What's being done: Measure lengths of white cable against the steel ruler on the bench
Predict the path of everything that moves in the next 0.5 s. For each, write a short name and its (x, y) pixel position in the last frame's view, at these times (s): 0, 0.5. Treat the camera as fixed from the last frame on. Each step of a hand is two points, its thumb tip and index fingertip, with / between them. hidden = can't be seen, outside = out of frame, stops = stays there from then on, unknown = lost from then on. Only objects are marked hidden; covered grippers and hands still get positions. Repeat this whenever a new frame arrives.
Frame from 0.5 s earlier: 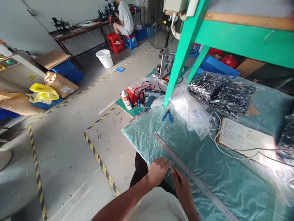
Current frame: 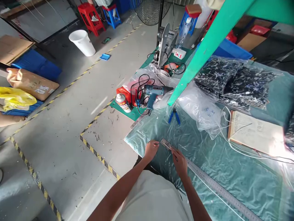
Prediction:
short white cable length: (209, 188) (206, 181)
right hand: (173, 153)/(170, 148) (170, 148)/(168, 145)

